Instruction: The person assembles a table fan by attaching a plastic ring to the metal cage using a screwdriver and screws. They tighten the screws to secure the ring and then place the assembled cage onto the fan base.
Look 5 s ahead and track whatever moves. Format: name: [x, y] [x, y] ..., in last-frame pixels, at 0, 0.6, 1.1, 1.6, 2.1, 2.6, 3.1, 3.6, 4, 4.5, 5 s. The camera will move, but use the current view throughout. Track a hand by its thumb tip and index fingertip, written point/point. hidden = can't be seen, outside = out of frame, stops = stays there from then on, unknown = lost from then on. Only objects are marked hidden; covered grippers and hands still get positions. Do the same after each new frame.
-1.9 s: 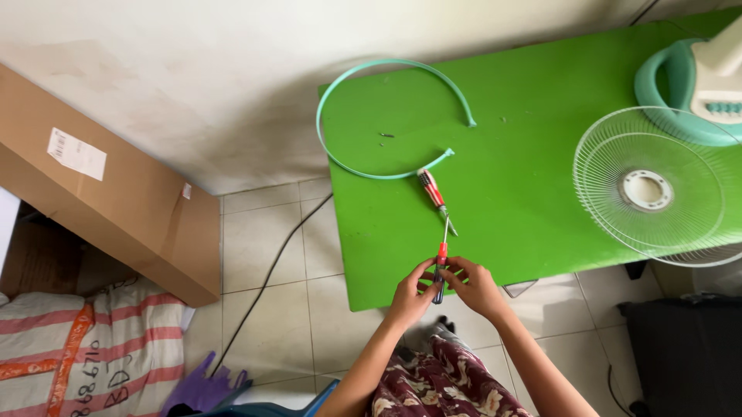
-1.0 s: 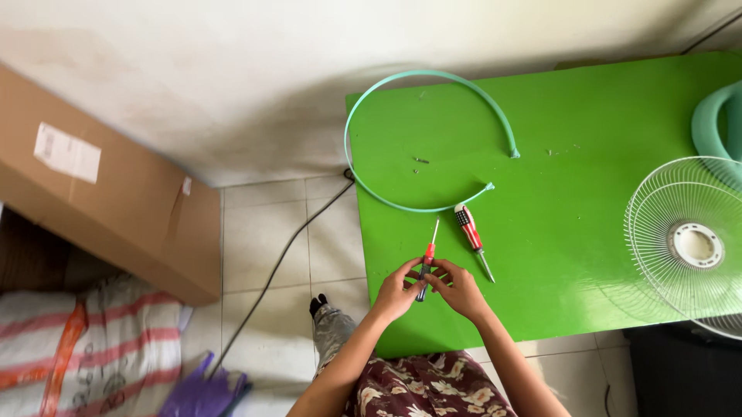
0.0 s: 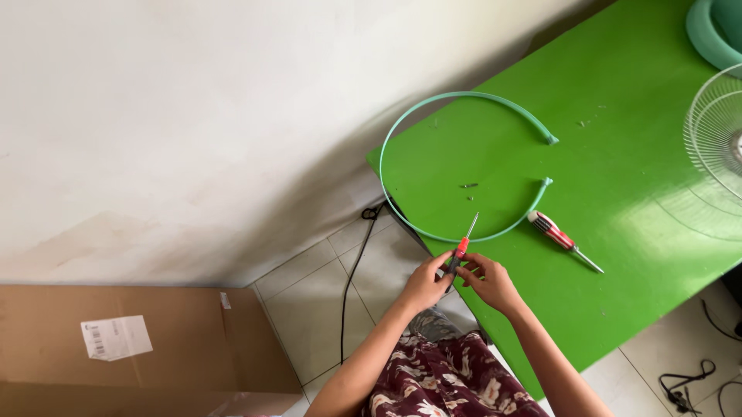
small screwdriver with dark gray and orange handle: [460, 250] [485, 221] [494, 209] [491, 205] [465, 196] stops
left hand: [452, 276]/[451, 250] [465, 242]/[475, 222] [473, 233]/[481, 210] [468, 246]/[474, 220] [449, 298]/[456, 269] [527, 344]/[537, 314] [691, 411]/[702, 383] outside outside outside outside
right hand: [458, 270]/[459, 257] [480, 243]/[480, 233] [498, 228]/[496, 226] [494, 235]/[492, 229] [473, 281]/[474, 272] [550, 331]/[549, 318] [732, 411]/[724, 394] outside outside outside outside

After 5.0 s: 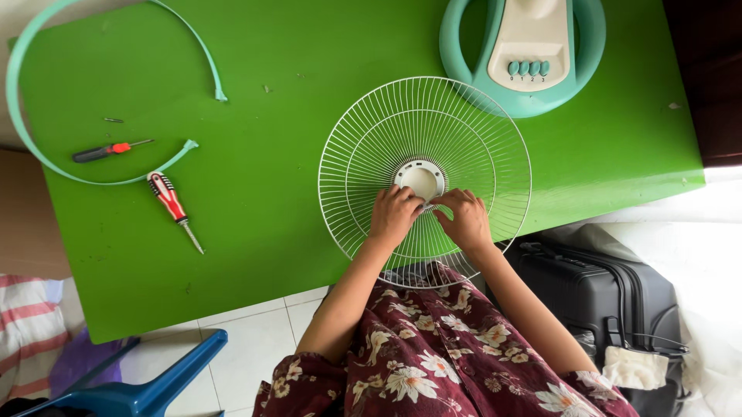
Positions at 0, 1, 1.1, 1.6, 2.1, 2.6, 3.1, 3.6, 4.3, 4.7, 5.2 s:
tiny metal screw: hidden [436, 223] [427, 234] [362, 284] [273, 368] outside outside outside outside [74, 245] [103, 207]
left hand: [422, 211]/[420, 205] [434, 228]/[433, 221] [426, 242]/[423, 235] [349, 294]/[349, 288] [264, 375]/[262, 371] outside outside outside [15, 291]/[27, 289] [84, 245]/[95, 241] [100, 218]/[113, 209]
right hand: [435, 214]/[432, 202] [439, 228]/[438, 223] [432, 236]/[430, 233] [376, 276]/[376, 272] [289, 361]/[295, 355] outside outside [39, 408]/[48, 397] [4, 303]/[10, 295] [95, 252]/[100, 247] [120, 217]/[125, 212]

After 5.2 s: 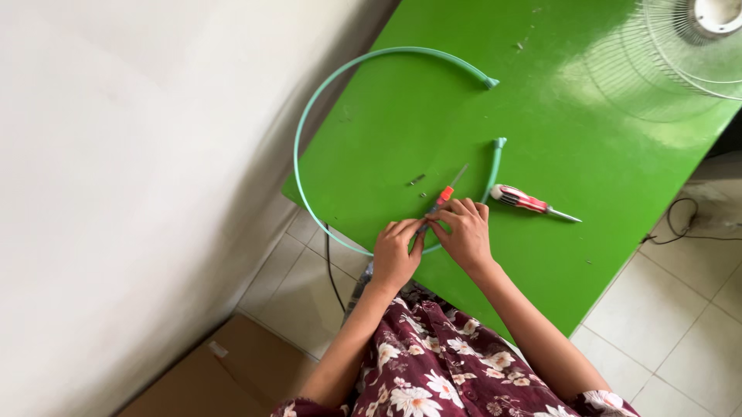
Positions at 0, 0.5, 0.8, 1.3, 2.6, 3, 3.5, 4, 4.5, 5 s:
white wire fan cage: [719, 12] [719, 12] [719, 12] [719, 12] [719, 12] [719, 12] outside [644, 25] [628, 28] [621, 35]
tiny metal screw: [425, 219] [416, 211] [398, 201] [369, 183] stops
left hand: [422, 236]/[423, 221] [407, 233]/[412, 212] [411, 231]/[413, 211] [501, 274]/[505, 255] [724, 162]/[730, 140] [670, 98]/[645, 75] [643, 102]/[586, 105] [554, 87]/[537, 59] [590, 62]/[573, 33] [638, 67]/[626, 55]
right hand: [432, 224]/[432, 216] [422, 219]/[424, 210] [433, 221]/[436, 209] [527, 274]/[537, 254] outside outside outside outside outside outside

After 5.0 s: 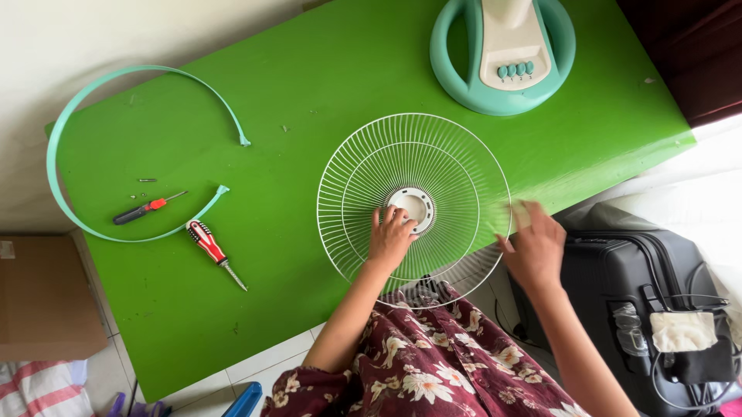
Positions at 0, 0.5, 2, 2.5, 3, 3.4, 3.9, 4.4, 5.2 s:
small screwdriver with dark gray and orange handle: [151, 206] [151, 206] [151, 206] [151, 206] [151, 206] [151, 206] [176, 218] [155, 243] outside
left hand: [418, 239]/[415, 224] [401, 236]/[409, 228] [348, 416]/[347, 387] outside [131, 388]/[128, 360] [146, 298]/[145, 275] [177, 236]/[178, 216] [157, 262]/[164, 249] outside/[184, 412]
right hand: [494, 241]/[506, 219] [424, 265]/[418, 228] [363, 414]/[383, 391] outside/[219, 398] [150, 364]/[150, 335] [158, 299]/[163, 274] [167, 277]/[180, 266] [148, 272]/[169, 265] outside

